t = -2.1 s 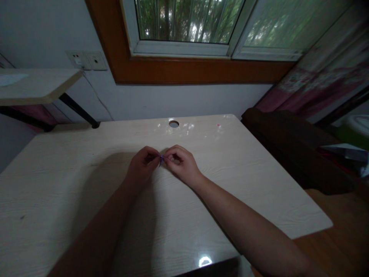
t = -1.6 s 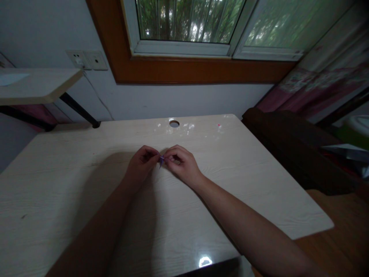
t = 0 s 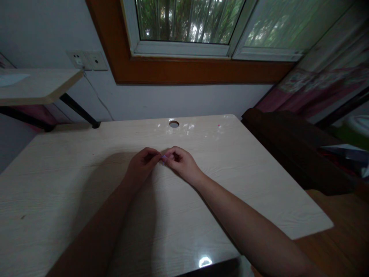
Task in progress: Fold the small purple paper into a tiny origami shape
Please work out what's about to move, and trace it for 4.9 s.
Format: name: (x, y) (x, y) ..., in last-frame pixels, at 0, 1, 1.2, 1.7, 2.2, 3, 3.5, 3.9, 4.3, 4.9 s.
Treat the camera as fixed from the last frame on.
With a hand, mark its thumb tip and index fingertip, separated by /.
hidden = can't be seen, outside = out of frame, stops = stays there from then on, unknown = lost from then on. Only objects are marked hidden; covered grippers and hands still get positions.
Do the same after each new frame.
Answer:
thin wooden toothpick: hidden hidden hidden hidden (154, 158) (159, 160) stops
left hand: (160, 157)/(159, 156) (161, 158)/(159, 158) (161, 157)/(160, 158) (161, 159)/(160, 161) (145, 148)/(147, 152) (158, 157)/(159, 158) (159, 158)/(160, 158) (160, 157)/(159, 159) stops

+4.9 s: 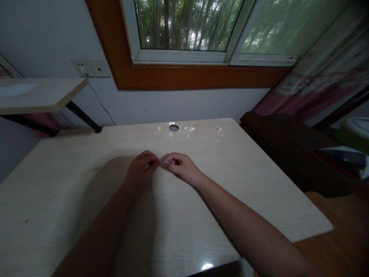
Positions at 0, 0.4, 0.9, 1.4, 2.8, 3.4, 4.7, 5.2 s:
thin wooden toothpick: (160, 163) (160, 163) (160, 163) hidden (153, 160) (152, 161) hidden hidden
left hand: (159, 162)/(159, 165) (158, 162)/(160, 164) (159, 161)/(160, 163) (157, 160)/(158, 163) (160, 161)/(159, 152) (160, 160)/(161, 157) (161, 162)/(158, 160) (161, 162)/(159, 161)

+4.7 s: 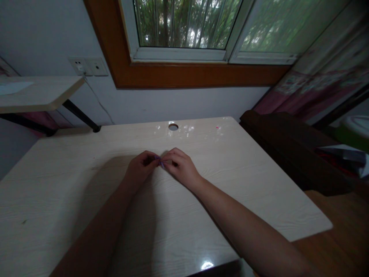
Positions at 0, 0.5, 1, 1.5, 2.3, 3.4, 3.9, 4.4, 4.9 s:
left hand: (160, 161)/(158, 159) (160, 161)/(158, 160) (161, 163)/(159, 161) (161, 163)/(159, 162) (160, 160)/(157, 155) (159, 161)/(159, 159) (161, 162)/(160, 156) (164, 164)/(162, 165) (161, 160)/(160, 160)
right hand: (164, 164)/(161, 163) (164, 162)/(161, 162) (165, 159)/(164, 161) stops

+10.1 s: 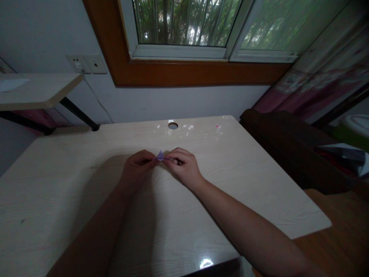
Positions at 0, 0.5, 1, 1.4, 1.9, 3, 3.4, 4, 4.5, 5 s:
left hand: (160, 162)/(156, 162) (159, 160)/(157, 160) (159, 160)/(158, 153) (155, 156)/(159, 156) (161, 160)/(161, 157) (161, 159)/(159, 158) (162, 159)/(161, 157) (159, 158)/(159, 160) stops
right hand: (164, 161)/(163, 159) (163, 160)/(162, 159) (164, 160)/(162, 159) (163, 160)/(161, 159) (165, 159)/(162, 158) (164, 158)/(163, 158) (167, 154)/(166, 156) (163, 158)/(164, 159) stops

